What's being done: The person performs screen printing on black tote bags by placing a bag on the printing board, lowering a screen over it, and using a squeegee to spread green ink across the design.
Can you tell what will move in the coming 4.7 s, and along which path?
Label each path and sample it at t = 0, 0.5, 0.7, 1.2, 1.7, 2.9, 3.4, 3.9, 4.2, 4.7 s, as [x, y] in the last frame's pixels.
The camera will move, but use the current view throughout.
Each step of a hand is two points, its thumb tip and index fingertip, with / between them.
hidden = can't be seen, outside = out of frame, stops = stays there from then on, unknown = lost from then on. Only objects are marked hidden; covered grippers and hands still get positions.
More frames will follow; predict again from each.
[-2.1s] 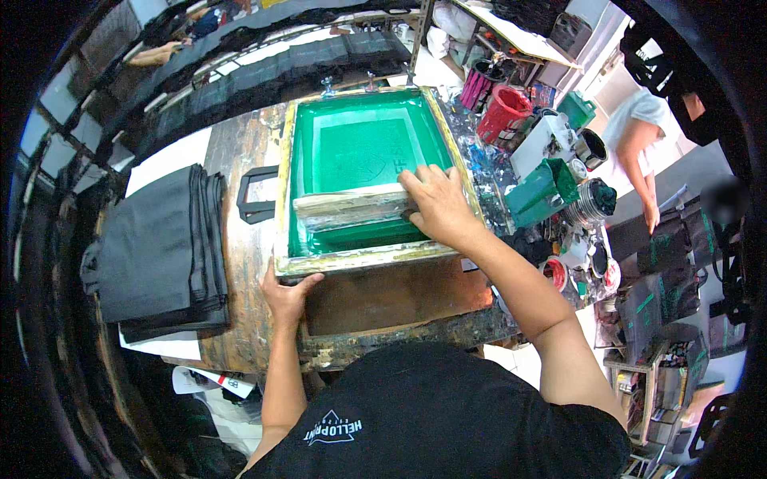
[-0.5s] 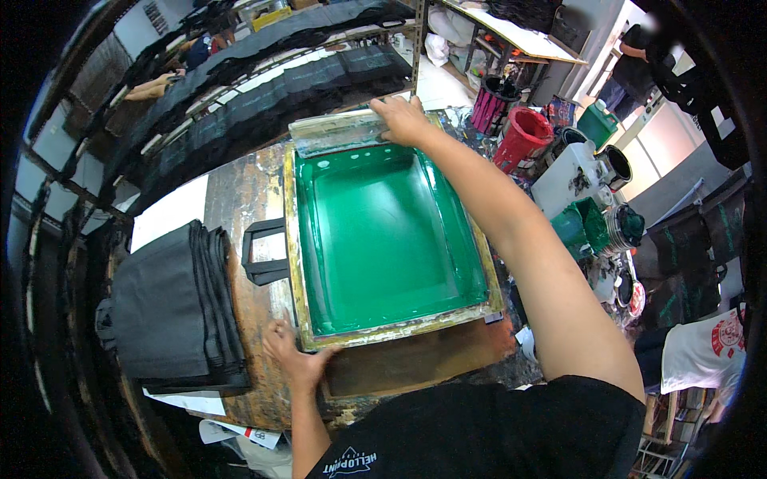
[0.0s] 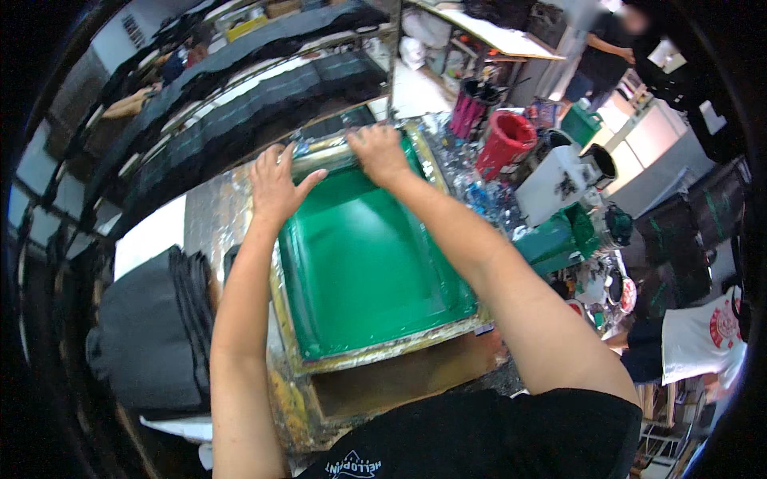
wooden squeegee: [326, 156] [328, 172] [331, 191] [357, 284] [370, 330] [288, 177] [252, 155] [268, 132] [256, 122] [268, 115]
wood-framed screen with green ink: [369, 249] [369, 249] [369, 249] [369, 249] [369, 249] [351, 204] [315, 186] [331, 173] [323, 168] [320, 163]
black tote bag: [231, 261] [231, 261] [231, 261] [231, 261] [231, 261] [231, 261] [341, 254] [230, 265] [191, 278] [191, 278]
left hand: [321, 173]/[289, 153] [323, 182]/[292, 178] [327, 202]/[296, 197] [352, 297]/[316, 295] [363, 350]/[325, 329] [282, 323]/[243, 307] [252, 301]/[245, 280] [114, 292]/[107, 273] [123, 313]/[108, 318] [193, 381]/[173, 374]
right hand: [360, 149]/[351, 139] [362, 165]/[357, 159] [368, 182]/[363, 177] [398, 275]/[390, 267] [417, 322]/[406, 309] [316, 182]/[361, 128] [301, 152]/[350, 103] [309, 140]/[356, 91] [298, 133]/[348, 82] [322, 108]/[360, 60]

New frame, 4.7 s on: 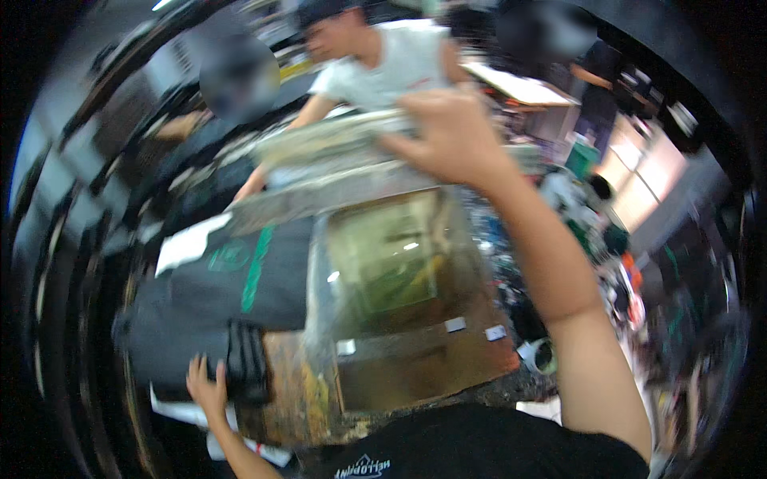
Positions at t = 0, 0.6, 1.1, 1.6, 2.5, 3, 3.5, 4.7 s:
wooden squeegee: [354, 138] [364, 106] [353, 114] [348, 131] [348, 128] [325, 162] hidden [397, 306]
wood-framed screen with green ink: [378, 182] [377, 161] [359, 163] [353, 167] [389, 167] [388, 177] [384, 166] [401, 254]
black tote bag: [174, 345] [186, 317] [205, 305] [329, 276] [401, 257] [405, 264] [398, 266] [295, 270]
left hand: [223, 363]/[203, 355] [217, 357]/[203, 348] [245, 311]/[239, 316] [419, 336]/[398, 295] [416, 301]/[388, 264] [444, 322]/[426, 286] [461, 346]/[443, 307] [370, 365]/[318, 335]
right hand: [389, 137]/[412, 110] [414, 103]/[425, 83] [388, 105]/[414, 88] [374, 103]/[425, 110] [379, 106]/[406, 87] [374, 116]/[420, 115] [382, 119]/[431, 108] [448, 313]/[434, 285]

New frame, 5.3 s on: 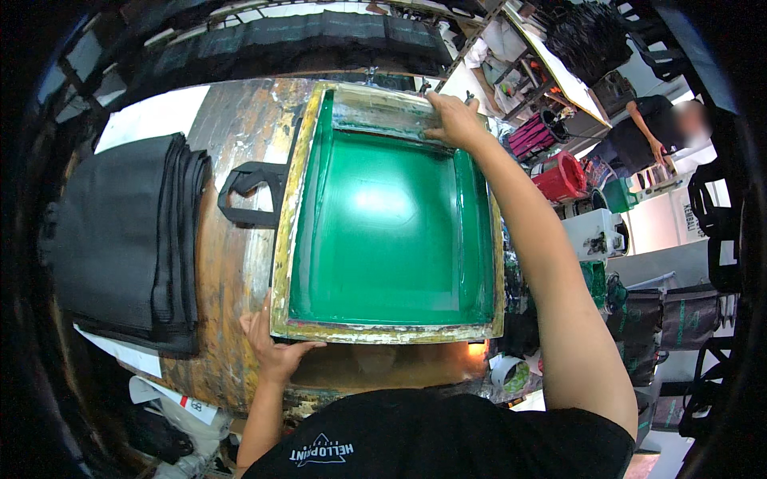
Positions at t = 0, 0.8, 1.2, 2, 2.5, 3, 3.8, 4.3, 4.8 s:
wooden squeegee: [386, 114] [389, 102] [393, 105] [386, 189] [383, 307] [383, 319] [471, 176] [484, 45] [529, 29]
wood-framed screen with green ink: [389, 216] [399, 220] [399, 220] [399, 220] [399, 220] [397, 223] [431, 195] [445, 103] [440, 92]
black tote bag: [252, 195] [252, 195] [252, 195] [252, 195] [252, 195] [252, 195] [252, 195] [388, 211] [335, 188]
left hand: [326, 344]/[268, 292] [329, 216]/[290, 141] [392, 111]/[357, 88] [386, 200]/[345, 182] [379, 318]/[337, 307] [304, 328]/[265, 284] [253, 227]/[212, 177] [304, 277]/[269, 237] [216, 208]/[219, 168]
right hand: [427, 135]/[428, 102] [436, 115]/[432, 91] [430, 119]/[426, 100] [433, 198]/[428, 186] [433, 309]/[428, 295] [417, 336]/[415, 313] [510, 206]/[562, 159] [567, 72]/[591, 89] [576, 46]/[574, 53]

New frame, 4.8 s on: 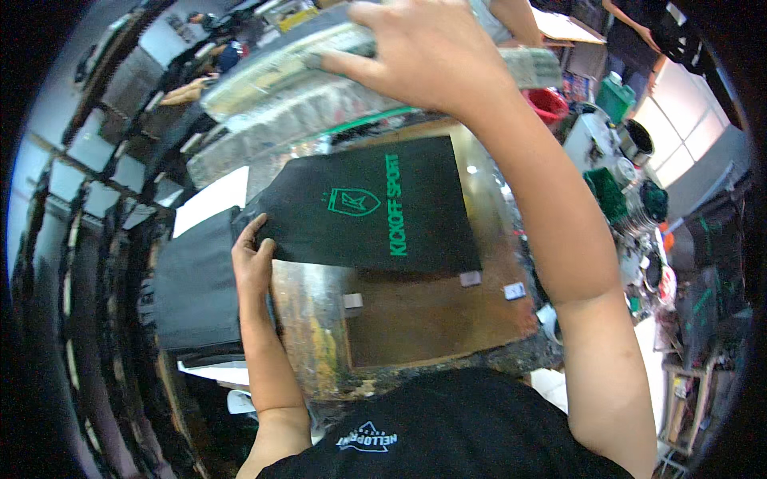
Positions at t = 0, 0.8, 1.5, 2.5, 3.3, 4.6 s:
wooden squeegee: [314, 62] [304, 80] [312, 73] [312, 87] [302, 80] [401, 225]
wood-framed screen with green ink: [360, 108] [349, 120] [362, 113] [373, 124] [372, 117] [411, 218]
black tote bag: [366, 206] [249, 215] [249, 215] [249, 215] [249, 215] hidden
black tote bag: [198, 285] [198, 285] [200, 281] [349, 241] [415, 212] [297, 233]
left hand: [268, 243]/[264, 217] [223, 290]/[205, 278] [234, 326]/[217, 314] [415, 299]/[389, 263] [482, 299]/[459, 247] [367, 308]/[319, 284]
right hand: [326, 51]/[377, 30] [363, 58]/[379, 20] [351, 64]/[386, 26] [328, 66]/[386, 47] [317, 57]/[383, 43] [460, 233]/[448, 194]

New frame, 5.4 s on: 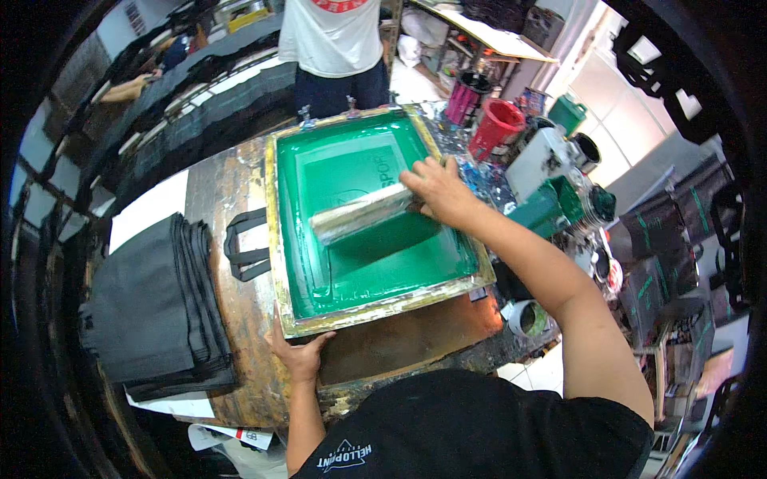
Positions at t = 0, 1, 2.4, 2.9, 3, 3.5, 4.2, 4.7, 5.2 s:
wooden squeegee: [366, 213] [326, 131] [346, 181] [373, 287] [369, 286] [378, 291] [344, 175] [333, 111] [329, 101]
wood-framed screen with green ink: [369, 216] [368, 214] [370, 215] [370, 215] [370, 215] [369, 210] [360, 177] [361, 159] [356, 156]
black tote bag: [247, 244] [247, 244] [247, 244] [247, 244] [247, 244] [247, 244] [247, 244] [365, 239] [369, 239]
left hand: [330, 335]/[276, 308] [332, 341]/[285, 322] [341, 191]/[309, 190] [370, 300]/[331, 296] [367, 298]/[332, 292] [327, 332]/[284, 306] [280, 270]/[221, 255] [303, 291]/[266, 274] [298, 287]/[261, 273]
right hand: [422, 208]/[401, 180] [372, 129]/[355, 103] [388, 176]/[378, 164] [421, 281]/[411, 269] [419, 278]/[408, 265] [412, 295]/[400, 274] [385, 187]/[407, 140] [371, 112]/[405, 83] [364, 100]/[398, 72]

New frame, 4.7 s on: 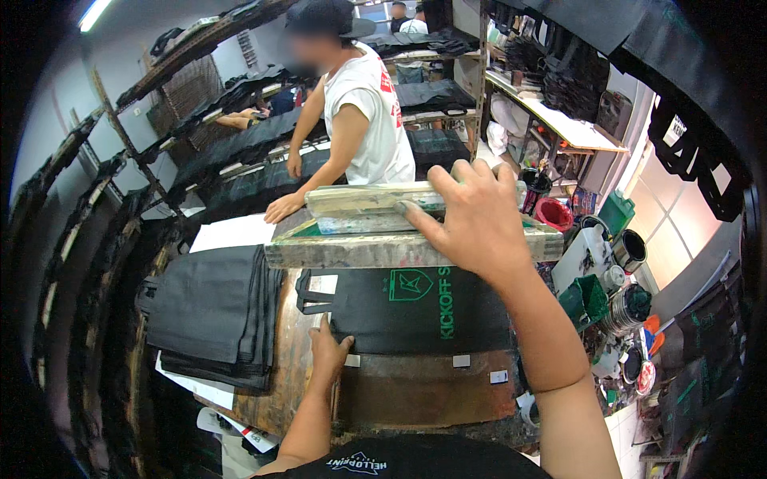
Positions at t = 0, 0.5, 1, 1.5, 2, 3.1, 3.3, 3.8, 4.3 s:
wooden squeegee: [389, 206] [388, 198] [391, 195] [385, 191] [389, 190] [387, 181] [387, 174] [384, 174] [379, 174]
wood-framed screen with green ink: [410, 243] [408, 240] [410, 233] [401, 232] [405, 230] [406, 221] [406, 206] [416, 206] [409, 210]
black tote bag: [413, 309] [412, 308] [365, 298] [201, 133] [201, 133] [201, 133] [201, 133] hidden hidden
black tote bag: [204, 305] [204, 305] [204, 305] [204, 305] [202, 308] [227, 296] [335, 288] [421, 292] [422, 293]
left hand: [351, 339]/[324, 316] [348, 335]/[320, 314] [281, 260]/[280, 246] [186, 283]/[170, 275] [230, 355]/[215, 339] [250, 308]/[244, 314] [374, 328]/[364, 321] [449, 392]/[439, 346] [464, 400]/[450, 353]
right hand: [415, 210]/[444, 190] [410, 201]/[441, 180] [413, 199]/[443, 177] [414, 195]/[446, 175] [419, 193]/[449, 171] [405, 181]/[435, 153] [401, 172]/[429, 144] [403, 160]/[440, 146] [400, 167]/[439, 157]

